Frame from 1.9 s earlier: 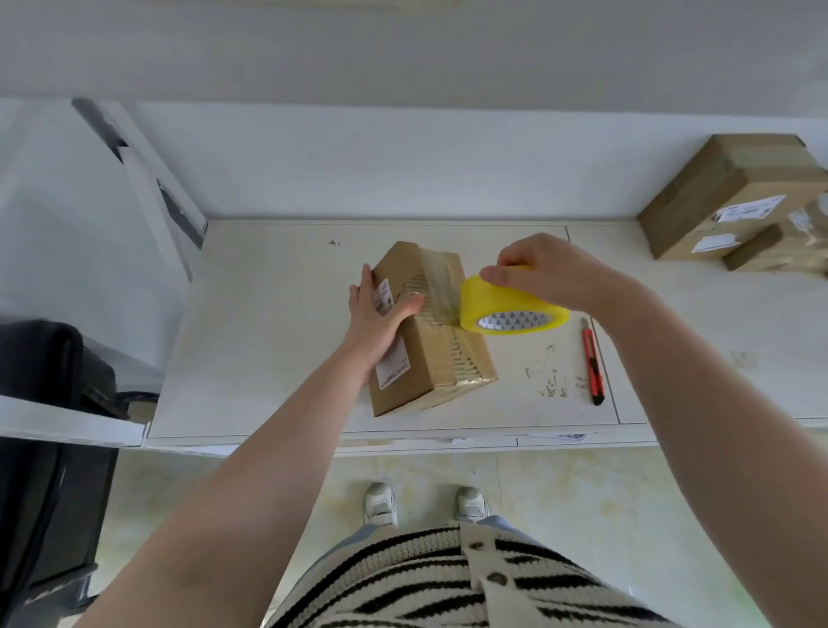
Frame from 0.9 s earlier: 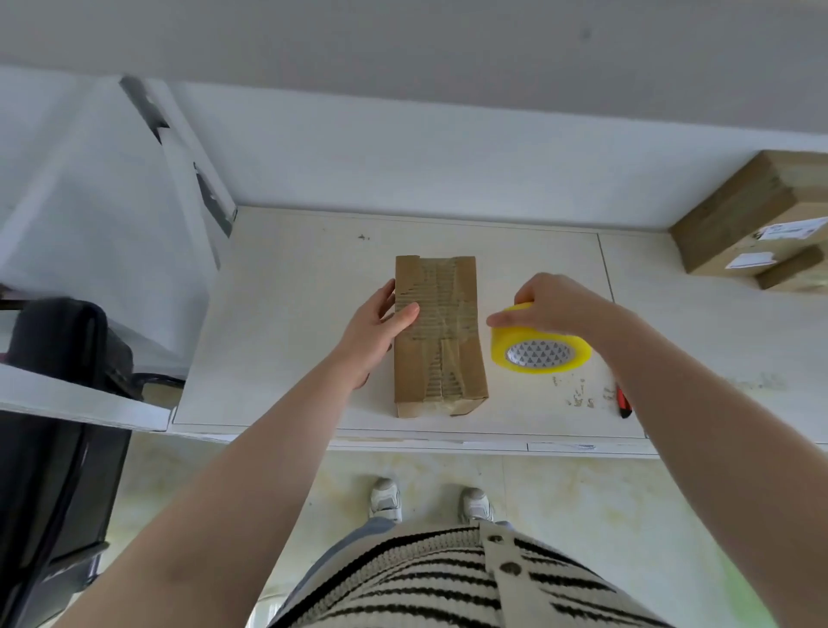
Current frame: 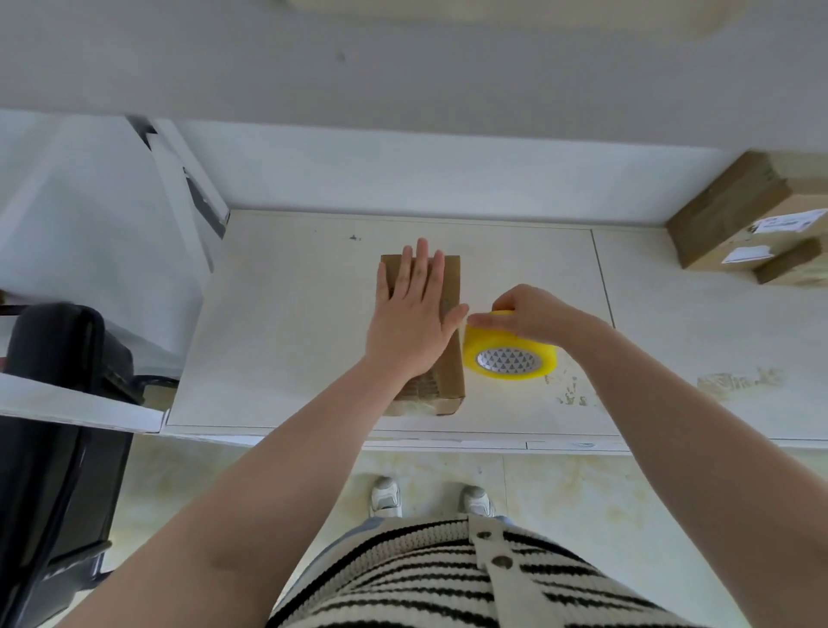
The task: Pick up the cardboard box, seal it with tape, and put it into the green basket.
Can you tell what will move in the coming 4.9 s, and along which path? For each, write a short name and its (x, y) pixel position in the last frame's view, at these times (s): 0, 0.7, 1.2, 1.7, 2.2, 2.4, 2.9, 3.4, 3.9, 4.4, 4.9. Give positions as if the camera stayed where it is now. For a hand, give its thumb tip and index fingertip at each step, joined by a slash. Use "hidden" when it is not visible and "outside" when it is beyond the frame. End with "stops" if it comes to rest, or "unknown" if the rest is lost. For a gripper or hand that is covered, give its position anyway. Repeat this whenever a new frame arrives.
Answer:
cardboard box with shipping label: (424, 335) (393, 340) (437, 348) (442, 346) (447, 348) (452, 349) stops
yellow tape roll: (510, 347) (483, 334) (484, 328) (542, 356) (541, 366) (542, 362) (544, 365) (572, 360) (574, 364) (561, 360) (561, 360)
red utility knife: (617, 395) (617, 395) (617, 395) (617, 395) (617, 395) (617, 395) (617, 395) (617, 395) (617, 395) (627, 363) (546, 353)
left hand: (463, 303)/(435, 252) (392, 313)/(350, 252) (395, 322)/(382, 296) (400, 322)/(387, 292) (398, 326)/(393, 278) (467, 314)/(455, 261) (480, 327)/(464, 278) (488, 330)/(467, 280) stops
right hand: (466, 315)/(508, 333) (448, 283)/(498, 302) (447, 298)/(491, 313) (487, 329)/(540, 342) (486, 340)/(521, 350) (486, 338)/(524, 347) (487, 340)/(524, 347) (505, 338)/(548, 335) (525, 313)/(557, 334) (605, 350)/(612, 348) (516, 327)/(523, 338)

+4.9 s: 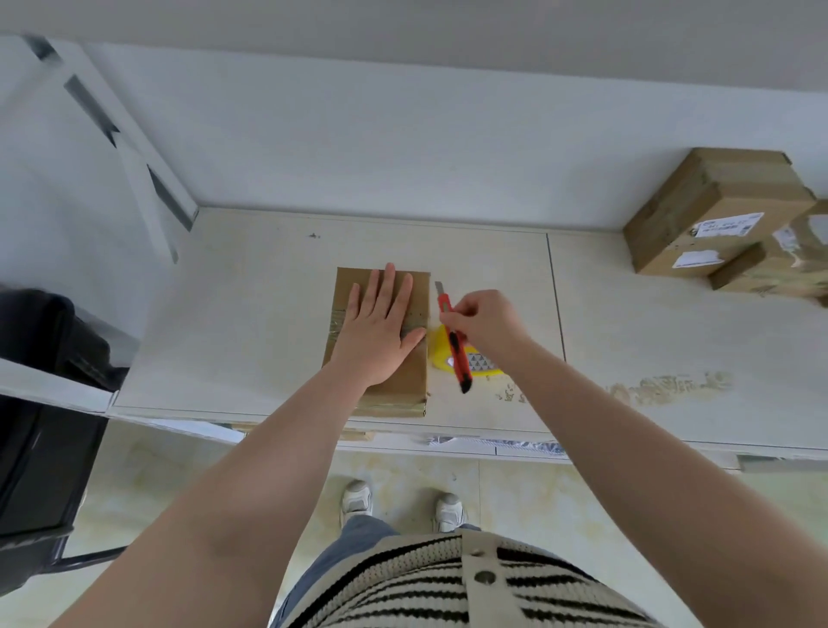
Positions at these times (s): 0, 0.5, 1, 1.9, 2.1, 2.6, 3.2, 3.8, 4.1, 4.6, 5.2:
yellow tape roll: (468, 350) (468, 350) (468, 350) (468, 350) (468, 350) (482, 352) (501, 348) (488, 344) (489, 337) (492, 332) (477, 292)
red utility knife: (454, 339) (481, 363) (467, 366) (530, 342) stops
left hand: (421, 324)/(404, 272) (423, 324)/(404, 274) (422, 324)/(404, 273) (421, 324)/(404, 273) (421, 325)/(403, 274) (422, 326)/(405, 274) (484, 315)/(480, 311) (486, 311)/(478, 302) (483, 298)/(487, 272) (479, 295)/(475, 293) (466, 265)/(457, 266)
right hand: (442, 318)/(449, 329) (463, 342)/(478, 354) (453, 333)/(472, 344) (546, 346)/(552, 339) (491, 299)/(486, 289) (446, 339)/(445, 338) (496, 316)/(491, 305) (496, 304)/(496, 307) (499, 292)/(495, 295) (491, 285)/(488, 291) (493, 301)/(469, 329)

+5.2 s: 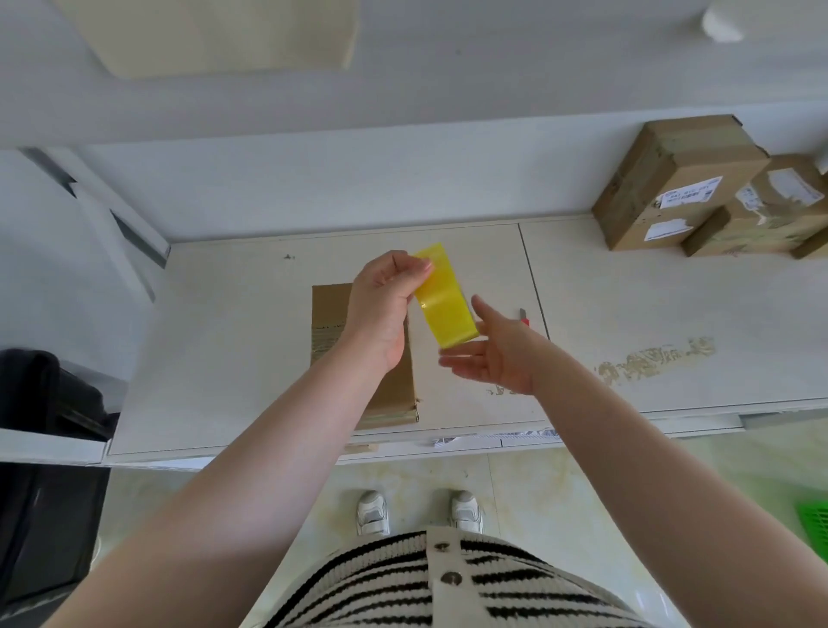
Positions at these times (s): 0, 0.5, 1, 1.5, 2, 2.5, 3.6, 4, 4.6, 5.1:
cardboard box with shipping label: (360, 352) (360, 352) (359, 353) (350, 351) (353, 352) (340, 339) (423, 313) (779, 380) outside outside
yellow tape roll: (444, 297) (457, 299) (477, 340) (476, 339) (476, 339) (476, 339) (476, 339) (476, 339) hidden hidden
left hand: (432, 270)/(422, 273) (416, 265)/(366, 243) (348, 334)/(305, 327) (356, 339)/(331, 346) (380, 324)/(328, 279) (354, 303)/(316, 277) (444, 295)/(430, 289) (752, 345)/(756, 381) outside outside
right hand: (467, 301)/(448, 330) (485, 303)/(473, 315) (495, 342)/(513, 332) (384, 337)/(401, 337) (396, 328)/(396, 357) (400, 315)/(395, 308) (453, 293)/(449, 301) (819, 393)/(754, 393) outside outside

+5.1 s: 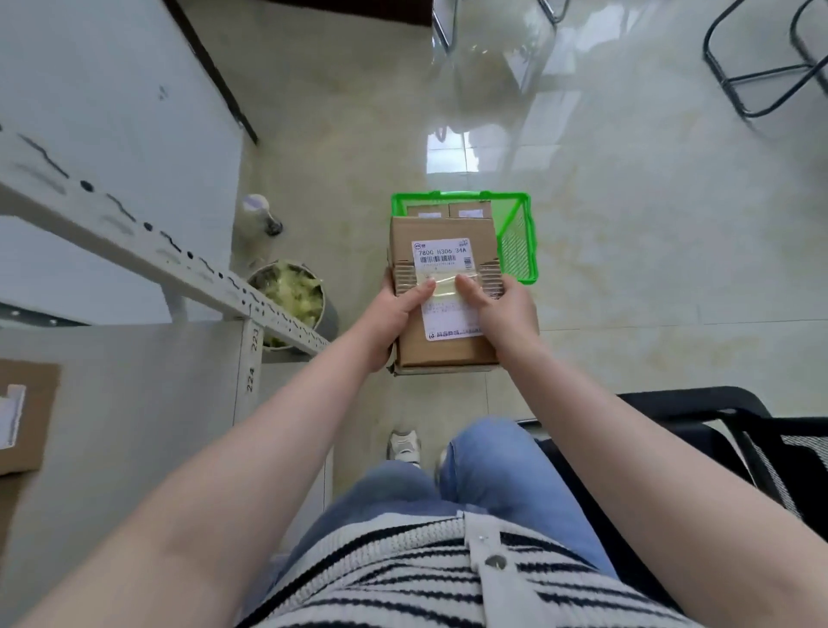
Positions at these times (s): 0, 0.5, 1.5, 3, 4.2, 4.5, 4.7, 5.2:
cardboard box with shipping label: (446, 294) (467, 148) (432, 208) (431, 167) hidden hidden hidden hidden
left hand: (435, 282)/(419, 270) (458, 135)/(441, 143) (427, 216)/(416, 215) (345, 291)/(345, 288) outside outside outside unknown
right hand: (455, 273)/(470, 281) (471, 128)/(482, 142) (437, 212)/(450, 212) (355, 258)/(358, 267) outside outside outside unknown

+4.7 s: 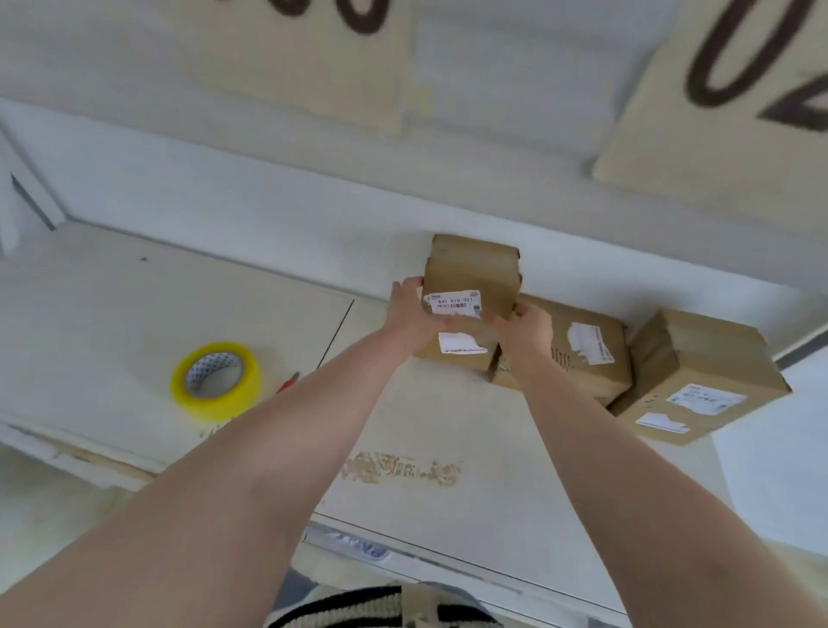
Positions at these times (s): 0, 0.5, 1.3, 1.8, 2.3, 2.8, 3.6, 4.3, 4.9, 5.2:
cardboard box with torn label: (468, 300) (255, 270) (150, 265) (114, 314) (109, 338) (98, 338) stops
yellow tape roll: (216, 379) (216, 379) (216, 379) (216, 379) (216, 379) (216, 376) (60, 278) (55, 285) (120, 322) (129, 323)
left hand: (457, 320)/(424, 283) (215, 248)/(167, 215) (97, 243)/(125, 258) (52, 285)/(79, 294) (90, 312)/(107, 319) (66, 293)/(71, 275) (22, 254)/(45, 237) outside (41, 296)/(5, 309) (68, 308)/(58, 320)
right hand: (483, 313)/(496, 320) (283, 240)/(305, 250) (161, 249)/(164, 254) (111, 299)/(129, 316) (119, 325)/(157, 350) (177, 387)/(198, 383) (31, 293)/(51, 300) (39, 239)/(48, 270) (84, 280)/(112, 294) (92, 282)/(121, 298)

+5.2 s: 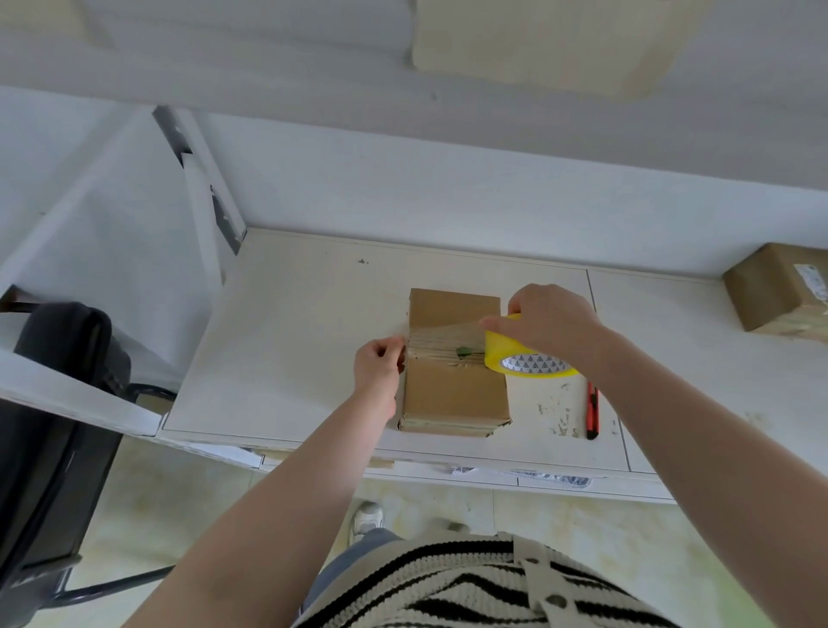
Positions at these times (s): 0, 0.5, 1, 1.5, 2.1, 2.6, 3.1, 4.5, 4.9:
cardboard box with torn label: (454, 361) (454, 361) (454, 361) (457, 363) (457, 364) (451, 373) (454, 374) (451, 372) (427, 359)
yellow tape roll: (532, 348) (530, 350) (526, 350) (561, 354) (550, 378) (545, 397) (544, 397) (543, 398) (523, 365)
left hand: (398, 337)/(403, 352) (399, 341)/(397, 355) (410, 334)/(402, 361) (415, 337)/(402, 367) (411, 338)/(408, 366) (419, 349)/(393, 367) (470, 343)/(453, 294) (493, 356)/(467, 302) (457, 343)/(421, 284)
right hand: (480, 313)/(520, 325) (480, 311)/(519, 325) (479, 312)/(515, 325) (507, 324)/(562, 333) (503, 355)/(552, 359) (498, 367)/(534, 381) (497, 367)/(537, 381) (496, 367)/(537, 383) (498, 332)/(524, 351)

